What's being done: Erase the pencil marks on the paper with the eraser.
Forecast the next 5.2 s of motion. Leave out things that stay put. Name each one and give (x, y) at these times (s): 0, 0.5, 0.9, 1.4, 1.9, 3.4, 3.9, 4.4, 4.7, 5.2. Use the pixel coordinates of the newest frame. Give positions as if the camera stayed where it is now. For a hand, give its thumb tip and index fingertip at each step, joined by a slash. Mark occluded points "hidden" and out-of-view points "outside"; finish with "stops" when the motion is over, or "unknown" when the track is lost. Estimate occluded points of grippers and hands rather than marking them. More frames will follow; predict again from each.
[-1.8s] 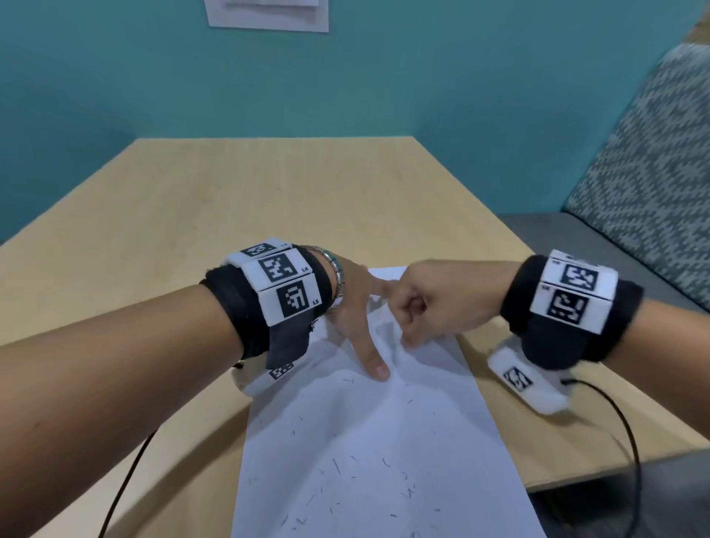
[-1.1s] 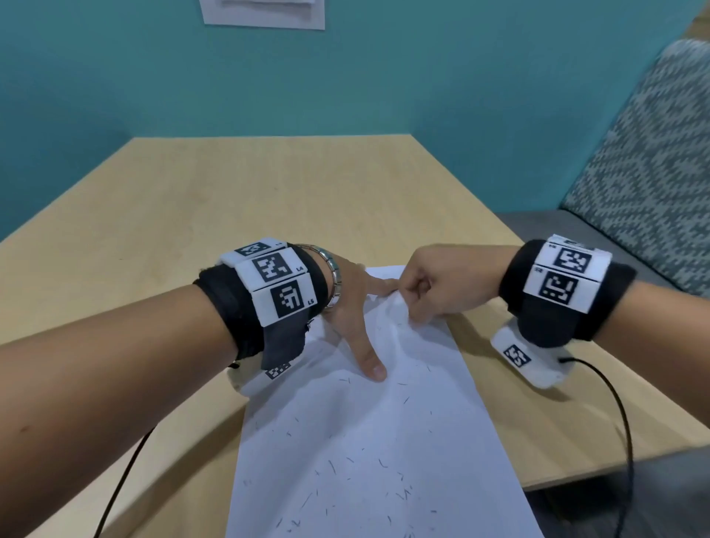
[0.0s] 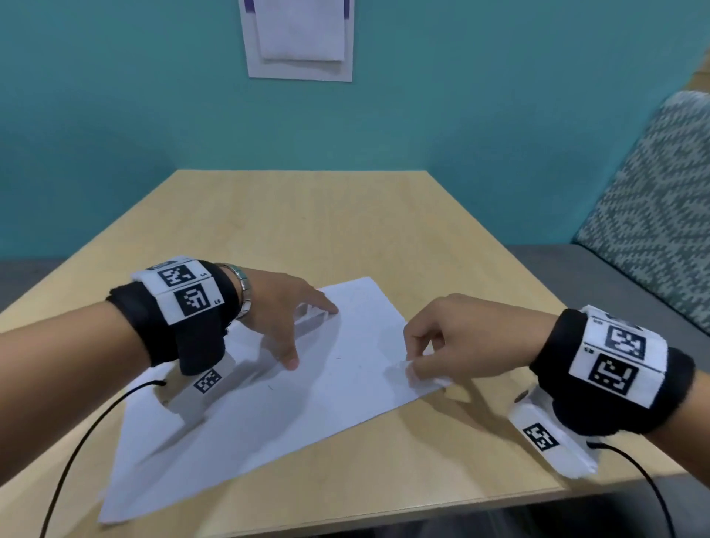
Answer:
white sheet of paper: (277, 388) (291, 384) (290, 386) (290, 384) (293, 385) (301, 382) (304, 381) stops
left hand: (296, 366)/(336, 309) (366, 408)/(384, 321) (368, 409)/(374, 338) (368, 411)/(379, 331) (374, 415)/(397, 332) (391, 410)/(401, 337) (390, 414)/(404, 338) (390, 412)/(403, 333) (389, 412)/(405, 331) (391, 413)/(408, 325)
right hand: (408, 361)/(422, 365) (385, 340)/(396, 342) (371, 361)/(386, 358) (366, 358)/(382, 356) (388, 347)/(403, 344) (386, 355)/(407, 354) (387, 382)/(405, 378) (398, 361)/(412, 358) (398, 374)/(414, 368) (404, 360)/(424, 352)

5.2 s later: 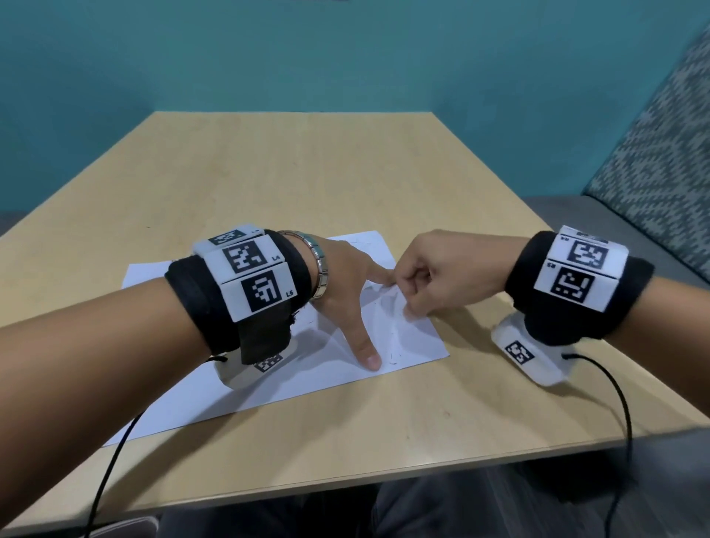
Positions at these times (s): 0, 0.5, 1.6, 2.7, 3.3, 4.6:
white sheet of paper: (297, 335) (298, 335) (300, 336) (277, 320) (263, 324) (264, 323)
left hand: (391, 371)/(410, 278) (390, 370)/(408, 278) (389, 370)/(410, 278) (338, 376)/(348, 258) (324, 380)/(364, 289) (321, 379)/(365, 282)
right hand: (405, 315)/(427, 306) (409, 312)/(427, 305) (411, 326)/(432, 317) (369, 280)/(380, 280) (343, 315)/(355, 311) (356, 319)/(366, 319)

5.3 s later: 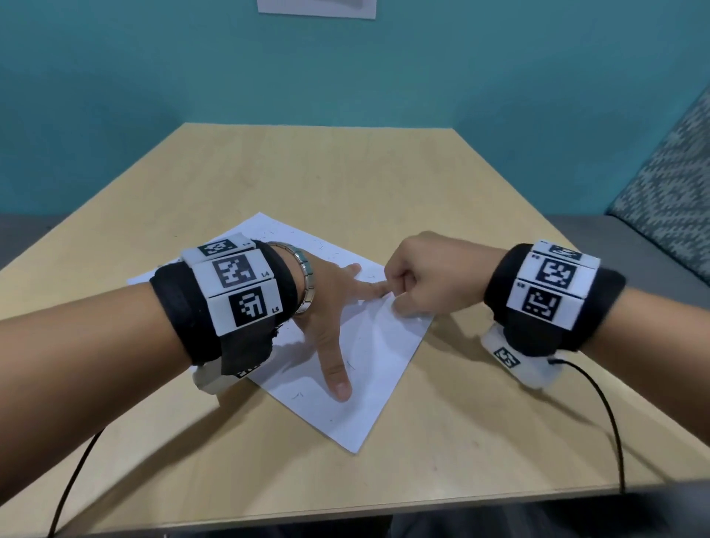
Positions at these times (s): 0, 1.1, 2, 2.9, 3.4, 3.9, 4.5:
white sheet of paper: (293, 336) (304, 334) (304, 334) (306, 318) (301, 297) stops
small white eraser: hidden hidden hidden (417, 279) (381, 309) (364, 310) hidden
left hand: (345, 400)/(393, 289) (349, 398)/(404, 300) (353, 396)/(408, 285) (275, 403)/(368, 296) (360, 377)/(387, 284) (367, 381)/(378, 306) (366, 383)/(383, 297)
right hand: (400, 305)/(410, 309) (407, 347)/(415, 347) (421, 314)/(435, 312) (412, 278)/(428, 285) (376, 311)/(385, 310) (370, 316)/(379, 317) (379, 325)/(389, 324)

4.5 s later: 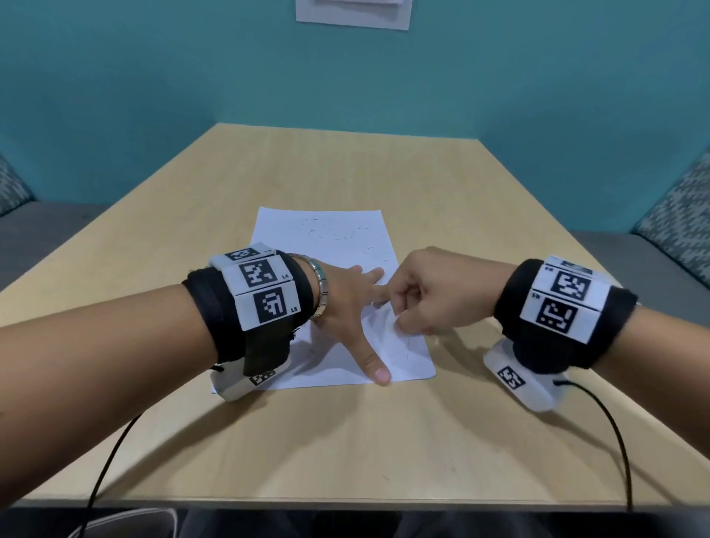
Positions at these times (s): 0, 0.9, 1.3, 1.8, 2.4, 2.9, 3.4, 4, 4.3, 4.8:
small white eraser: hidden hidden (390, 349) hidden hidden hidden hidden hidden hidden (440, 303)
left hand: (388, 383)/(406, 302) (385, 384)/(407, 296) (393, 387)/(416, 320) (392, 384)/(415, 301) (396, 387)/(387, 298) (410, 382)/(388, 303) (400, 385)/(394, 295) (401, 384)/(390, 302) (402, 383)/(396, 292) (394, 356)/(376, 301)
right hand: (403, 328)/(413, 328) (407, 331)/(421, 329) (395, 353)/(406, 352) (411, 339)/(423, 335) (415, 323)/(427, 321) (411, 322)/(423, 320) (410, 354)/(424, 351) (405, 350)/(418, 346) (406, 361)/(421, 357) (435, 300)/(443, 306)

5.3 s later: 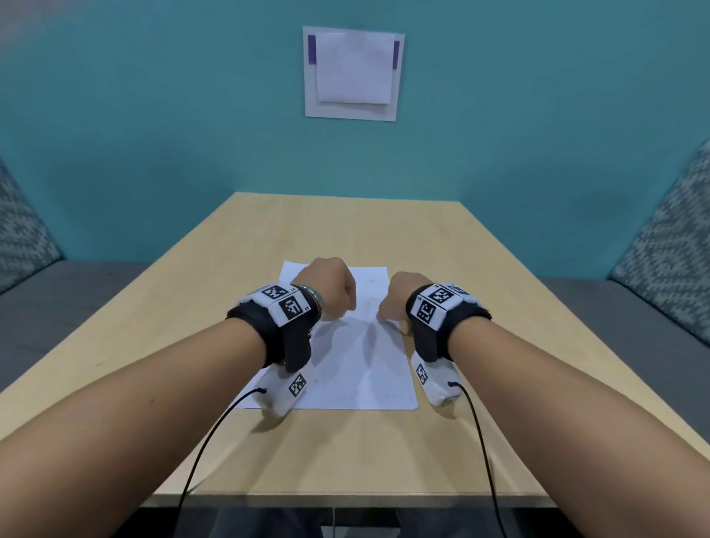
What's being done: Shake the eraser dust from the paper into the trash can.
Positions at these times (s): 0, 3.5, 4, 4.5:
white sheet of paper: (338, 336) outside outside outside
left hand: (332, 298)/(353, 309) outside unknown

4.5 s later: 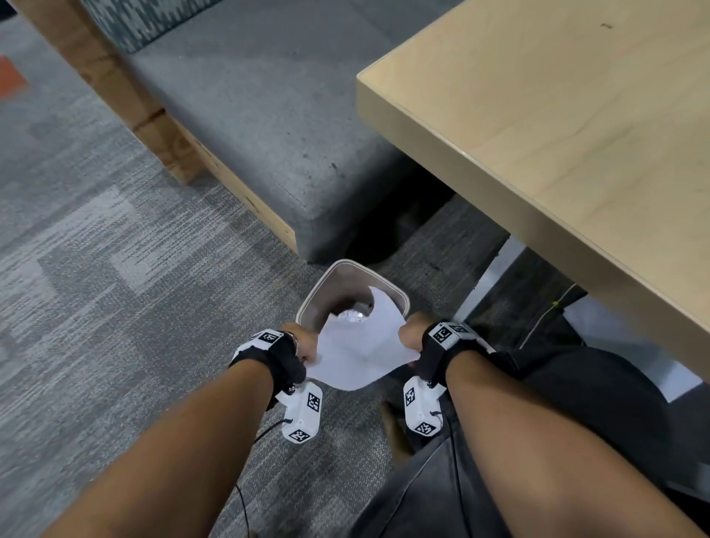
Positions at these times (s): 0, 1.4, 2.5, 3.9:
white sheet of paper: (357, 346) (326, 351) (322, 312) outside
left hand: (314, 360)/(309, 360) (282, 326)/(288, 321) (298, 324)/(292, 333) outside
right hand: (404, 339)/(408, 335) (349, 318)/(347, 322) (322, 245)/(321, 242) outside

